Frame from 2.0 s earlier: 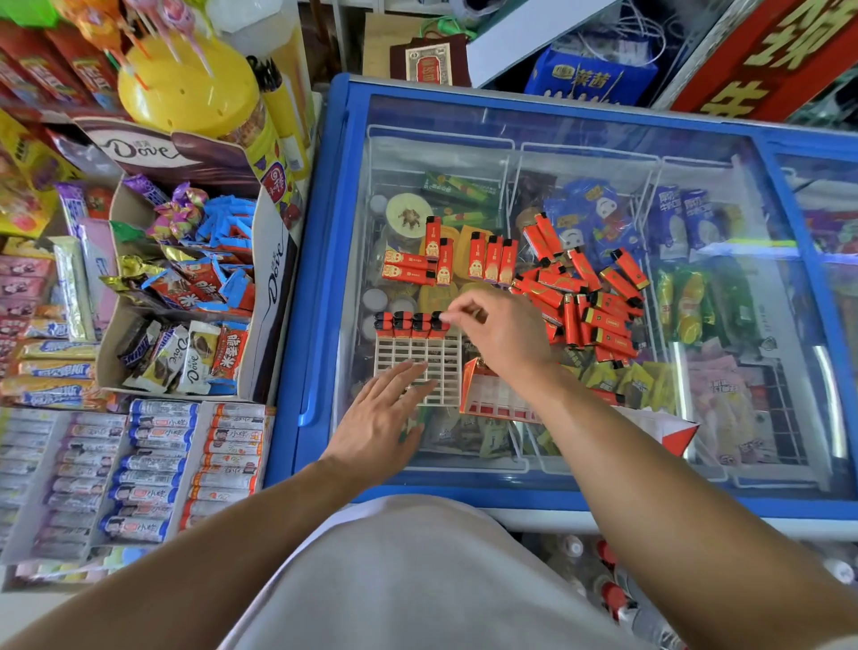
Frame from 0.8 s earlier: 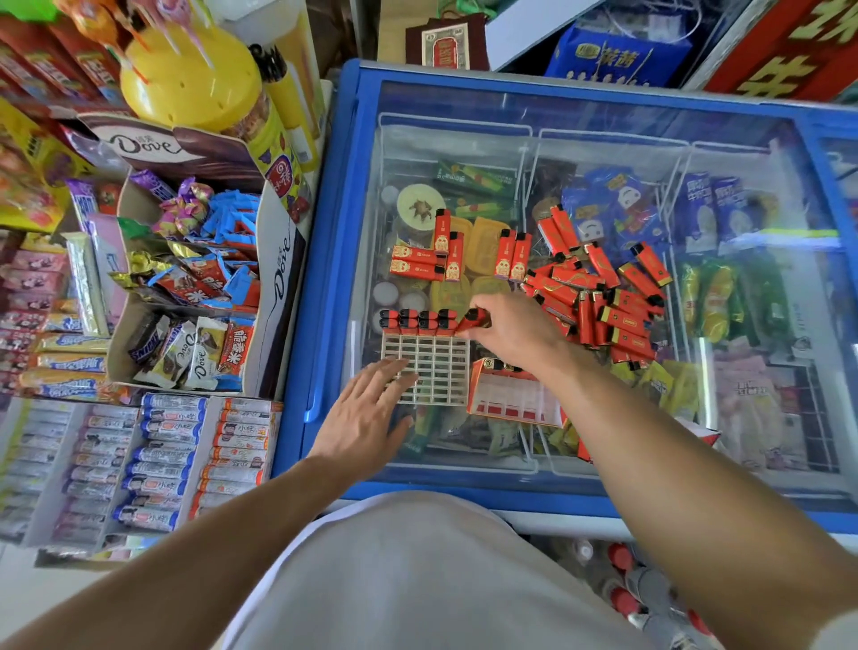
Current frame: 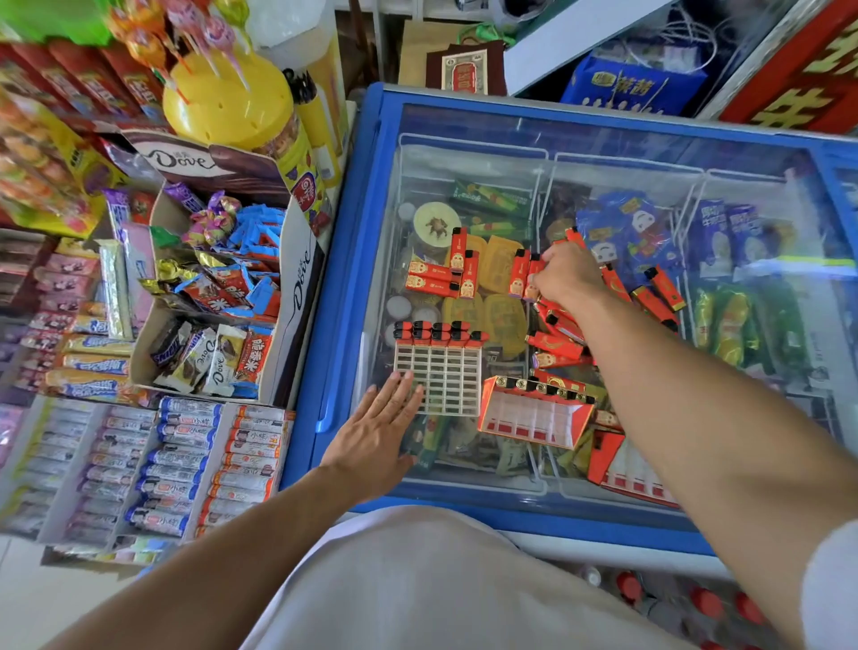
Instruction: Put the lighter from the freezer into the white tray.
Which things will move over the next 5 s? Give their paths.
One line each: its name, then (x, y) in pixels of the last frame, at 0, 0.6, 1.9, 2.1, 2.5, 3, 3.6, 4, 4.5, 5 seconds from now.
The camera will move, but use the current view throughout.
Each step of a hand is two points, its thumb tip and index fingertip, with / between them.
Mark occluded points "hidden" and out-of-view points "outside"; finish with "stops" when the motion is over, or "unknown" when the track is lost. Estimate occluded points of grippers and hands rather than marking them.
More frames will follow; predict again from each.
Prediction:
red lighter with cartoon face: (534, 277) (491, 289) (470, 325) (470, 326) (458, 325) hidden hidden hidden hidden hidden
red lighter with cartoon face: (519, 272) (519, 272) (519, 272) (519, 272) (519, 272) (502, 260) (416, 343) (402, 340) (398, 333) (398, 333)
left hand: (418, 447)/(415, 379) (420, 447)/(419, 373) (424, 447)/(420, 372) (424, 448)/(419, 372) (425, 447)/(419, 371) (423, 449)/(420, 373) (420, 453)/(419, 375) (422, 447)/(421, 374) (402, 407)/(400, 346) (407, 404)/(401, 330)
right hand: (537, 282)/(545, 273) (486, 295)/(485, 290) (461, 317)/(468, 316) (468, 321)/(467, 318) (459, 314)/(456, 315) (522, 275)/(520, 248) (417, 345)/(415, 323) (404, 347)/(405, 335) (432, 294)/(429, 280) (443, 298)/(449, 291)

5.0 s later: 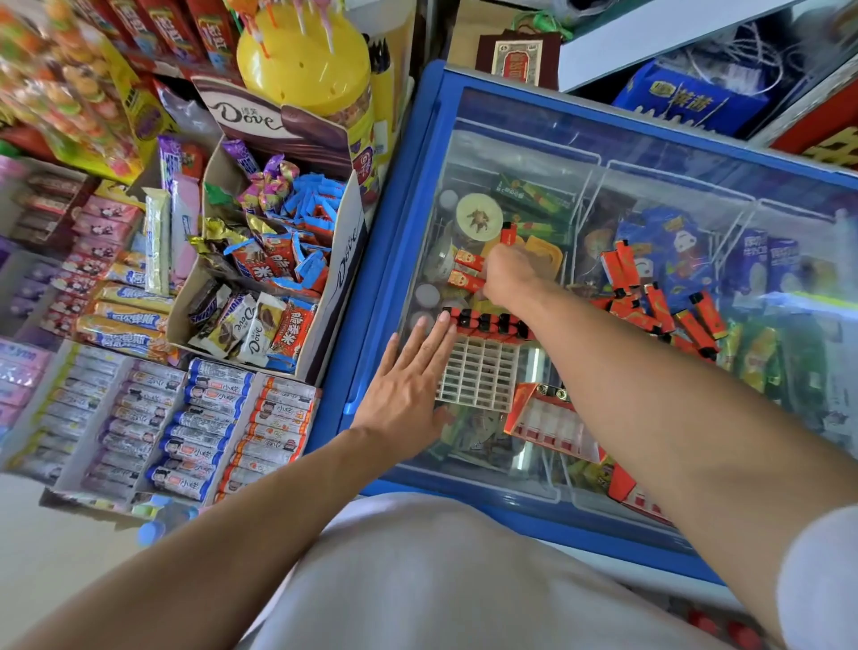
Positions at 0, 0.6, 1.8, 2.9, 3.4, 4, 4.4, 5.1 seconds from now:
red lighter with cartoon face: (469, 283) (499, 328) (483, 327) hidden hidden hidden hidden hidden
red lighter with cartoon face: (471, 260) (471, 260) (471, 260) (526, 320) (490, 353) (485, 349) (488, 339) (482, 332)
left hand: (444, 399)/(448, 323) (453, 423)/(430, 348) (438, 443)/(431, 358) (441, 451)/(432, 358) stops
right hand: (484, 294)/(492, 288) (497, 328)/(504, 309) (483, 300)/(478, 296) (510, 345)/(510, 333) (483, 351)/(492, 338) (490, 345)/(490, 337) (492, 348)/(494, 332) (506, 321)/(503, 319)

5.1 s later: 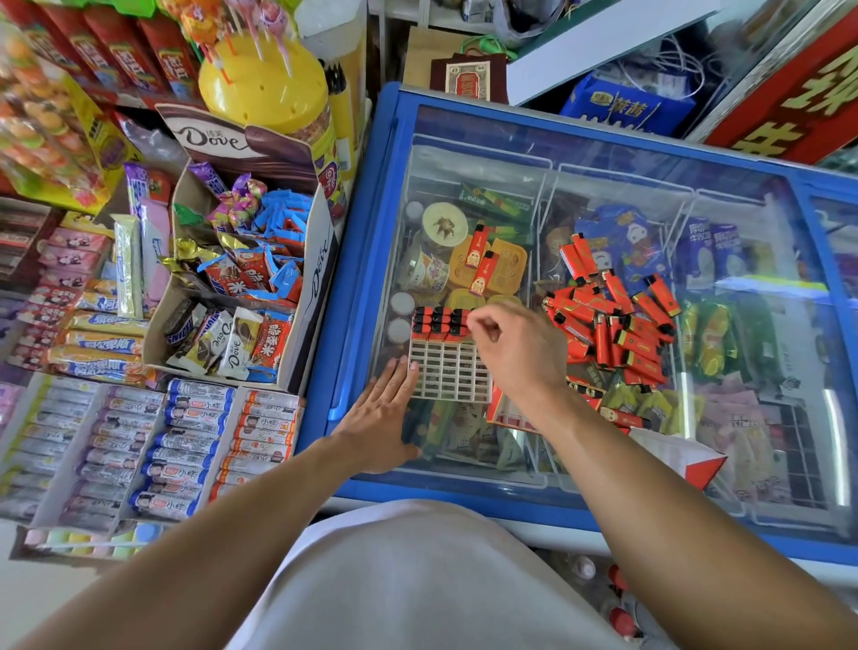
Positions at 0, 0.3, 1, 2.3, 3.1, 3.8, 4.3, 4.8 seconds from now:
red lighter with cartoon face: (483, 272) (483, 272) (504, 308) (474, 326) (474, 326) hidden hidden hidden
red lighter with cartoon face: (476, 247) (476, 247) (476, 247) (476, 247) (518, 268) (498, 331) (495, 332) (492, 337)
right hand: (476, 313)/(473, 311) (481, 271)/(505, 256) (498, 307)/(503, 292) (478, 262)/(482, 252) (521, 251)/(531, 240) (496, 341)/(500, 328) stops

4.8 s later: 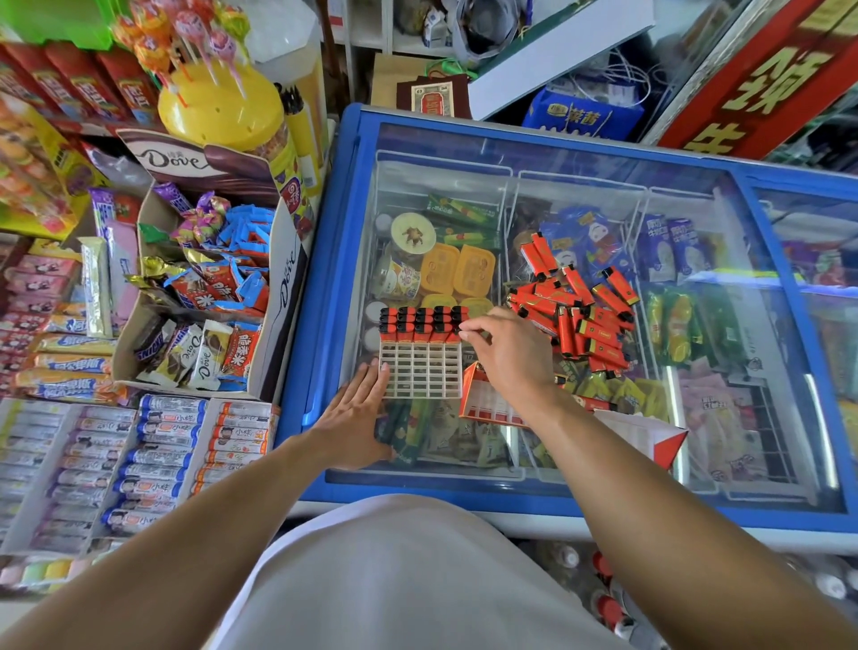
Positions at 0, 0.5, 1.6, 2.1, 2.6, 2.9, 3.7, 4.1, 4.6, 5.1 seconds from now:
red lighter with black top: hidden hidden (507, 379) (480, 376) stops
red lighter with black top: hidden hidden (525, 336) (525, 336) (525, 336) (516, 331) (520, 380) (499, 383) (494, 377) (494, 377)
red lighter with black top: hidden hidden hidden (536, 354) (536, 354) (536, 354) (536, 354) (536, 354) (536, 354) (526, 339)
left hand: (400, 449)/(382, 359) (397, 438)/(383, 359) (447, 464)/(477, 400) (460, 471)/(477, 401) (463, 472)/(476, 403) (462, 475)/(479, 401) (455, 494)/(471, 413) stops
right hand: (464, 332)/(463, 327) (496, 317)/(492, 310) (508, 382)/(508, 363) (484, 381)/(488, 364) (488, 379)/(493, 368) (523, 341)/(523, 330) (522, 378)/(518, 356) (499, 392)/(499, 378) (540, 352)/(532, 342) (521, 350)/(532, 340)

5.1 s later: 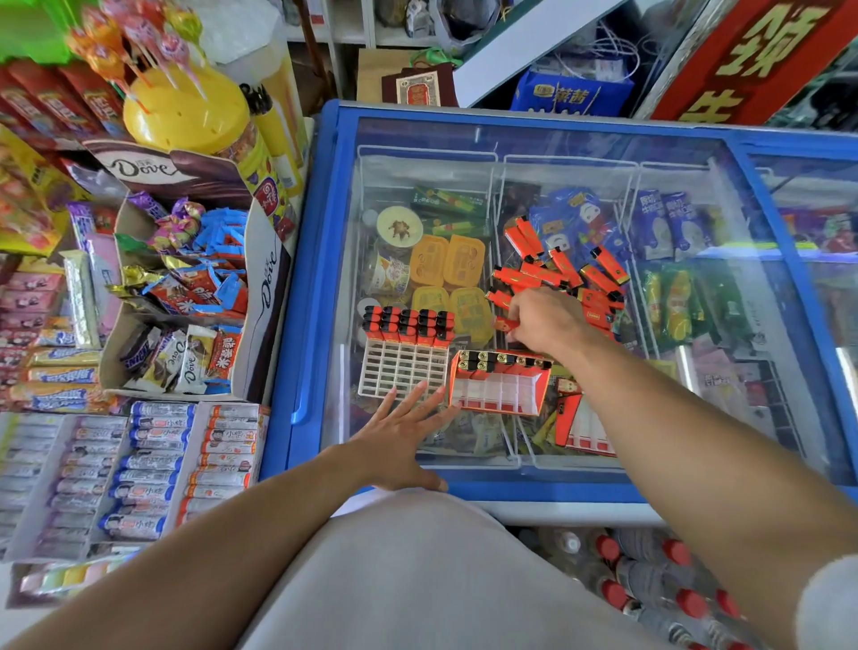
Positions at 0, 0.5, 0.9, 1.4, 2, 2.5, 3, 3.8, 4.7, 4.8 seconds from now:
red lighter with black top: (507, 324) (470, 335) (399, 337) (370, 342) stops
red lighter with black top: (500, 299) (500, 299) (500, 299) (500, 299) (500, 299) (502, 299) (512, 284) (506, 369) stops
left hand: (450, 482)/(458, 401) (448, 462)/(455, 390) (399, 443)/(391, 375) (409, 458)/(395, 379) (405, 461)/(394, 378) (398, 463)/(395, 380) (400, 458)/(396, 380) (452, 439)/(472, 387) (455, 443)/(473, 406) (455, 433)/(475, 393)
right hand: (508, 337)/(518, 325) (468, 339)/(464, 325) (405, 336)/(404, 321) (379, 345)/(380, 334) (378, 344)/(374, 339) (508, 308)/(512, 309) (504, 294)/(521, 284) (504, 376)/(507, 366) (553, 342)/(524, 347) (550, 344)/(524, 347)

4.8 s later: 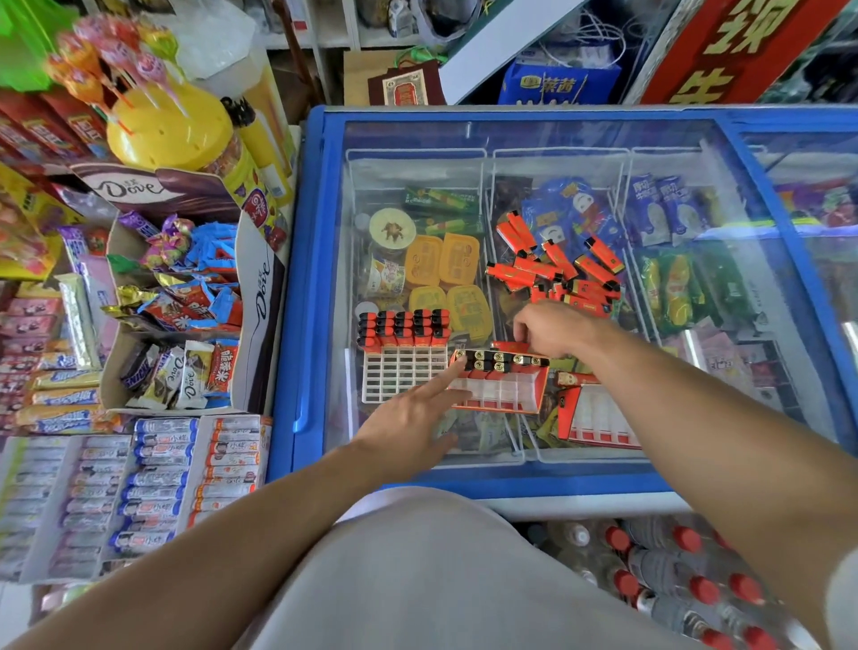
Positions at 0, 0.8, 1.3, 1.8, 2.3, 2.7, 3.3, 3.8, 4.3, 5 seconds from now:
red lighter with black top: (512, 347) (555, 339) (529, 371) (526, 367) (526, 369) (535, 356) (535, 356) hidden hidden hidden
red lighter with black top: hidden hidden hidden hidden hidden hidden (587, 293) (546, 348) (632, 393) (588, 342)
empty red and white display box: (601, 415) (601, 415) (601, 415) (601, 415) (601, 415) (601, 415) (601, 415) (601, 415) (601, 415) (599, 363)
left hand: (455, 433)/(473, 392) (429, 426)/(438, 361) (447, 432)/(475, 364) (453, 429)/(476, 363) (472, 399)/(505, 331) (463, 394)/(507, 325) (447, 413)/(464, 352) (440, 423)/(459, 356) (442, 425)/(461, 355) (502, 424)/(532, 367)
right hand: (548, 338)/(522, 342) (546, 331)/(556, 344) (516, 383)/(516, 369) (522, 375)/(528, 357) (524, 377)/(526, 376) (589, 321)/(590, 299) (579, 300)/(590, 283) (534, 355)/(529, 337) (621, 410)/(622, 384) (588, 353)/(582, 337)

